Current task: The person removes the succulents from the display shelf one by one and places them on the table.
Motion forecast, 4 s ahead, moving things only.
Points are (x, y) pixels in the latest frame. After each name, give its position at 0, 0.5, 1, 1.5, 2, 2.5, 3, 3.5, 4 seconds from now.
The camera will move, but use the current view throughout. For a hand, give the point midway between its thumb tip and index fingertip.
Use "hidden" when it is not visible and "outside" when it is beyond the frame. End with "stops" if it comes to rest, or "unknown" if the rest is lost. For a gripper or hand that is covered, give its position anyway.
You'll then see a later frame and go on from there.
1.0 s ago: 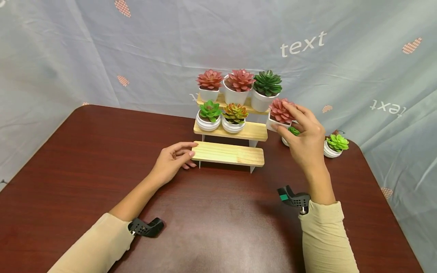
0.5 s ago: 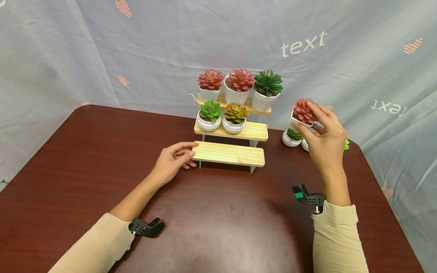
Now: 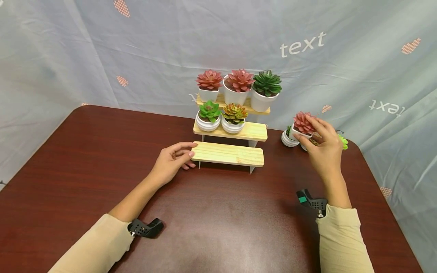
pink succulent in square white pot: (302, 127) (290, 143) (290, 148) (291, 149) stops
right hand: (290, 126) (280, 143) (279, 148) (283, 149) (296, 135) (268, 118) (244, 107) (230, 112) (219, 118)

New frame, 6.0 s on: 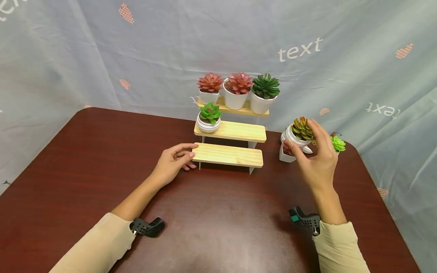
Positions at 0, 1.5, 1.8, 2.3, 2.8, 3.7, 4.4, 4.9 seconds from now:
yellow-green succulent in ribbed white pot: (300, 133) (313, 160) stops
right hand: (287, 132) (302, 157) (301, 157) (300, 156) (299, 156) (296, 132) (231, 90) (203, 101)

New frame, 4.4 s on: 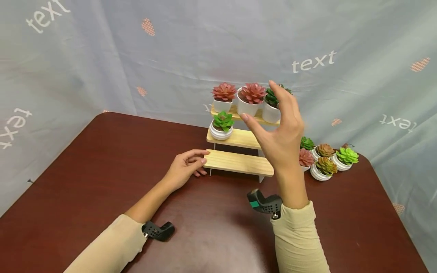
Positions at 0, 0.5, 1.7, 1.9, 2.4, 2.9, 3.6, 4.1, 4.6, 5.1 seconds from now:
green succulent in ribbed white pot: (222, 125) (222, 125) (221, 126) (221, 126) (221, 126) (240, 125) (292, 146) (330, 165) (359, 165) (359, 169)
right hand: (246, 99) (218, 109) (207, 123) (207, 124) (207, 125) (225, 125) (276, 146) (314, 162) (341, 162) (342, 165)

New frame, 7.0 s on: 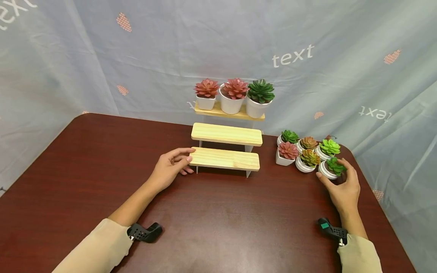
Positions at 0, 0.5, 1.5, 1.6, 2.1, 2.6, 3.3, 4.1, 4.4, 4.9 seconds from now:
dark green succulent in tall white pot: (259, 99) (259, 99) (259, 99) (259, 99) (259, 99) (259, 99) (277, 105) (300, 147) (303, 160) (293, 168)
right hand: (319, 166) (333, 150) (268, 89) (266, 87) (247, 93) (246, 95) (262, 102) (288, 145) (292, 159) (283, 166)

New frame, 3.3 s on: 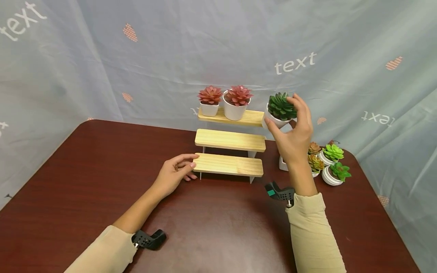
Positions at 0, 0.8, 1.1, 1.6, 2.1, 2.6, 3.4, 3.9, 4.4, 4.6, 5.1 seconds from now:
dark green succulent in tall white pot: (280, 111) (304, 153) (308, 166) (297, 174) (294, 175) (294, 175) (290, 183) stops
right hand: (266, 108) (292, 150) (296, 164) (287, 171) (283, 175) (283, 175) (286, 161) (256, 121) (230, 100) (225, 98) (224, 100)

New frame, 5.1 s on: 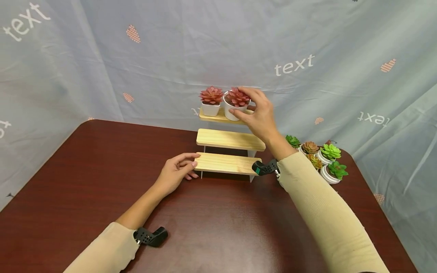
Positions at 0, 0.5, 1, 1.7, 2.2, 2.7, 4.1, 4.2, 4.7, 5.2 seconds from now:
pink succulent in round white pot: (236, 103) (253, 105) (298, 131) (329, 170) (330, 171) (331, 171) (320, 179) (320, 179) stops
right hand: (225, 100) (243, 104) (290, 132) (322, 168) (324, 169) (325, 171) (310, 178) stops

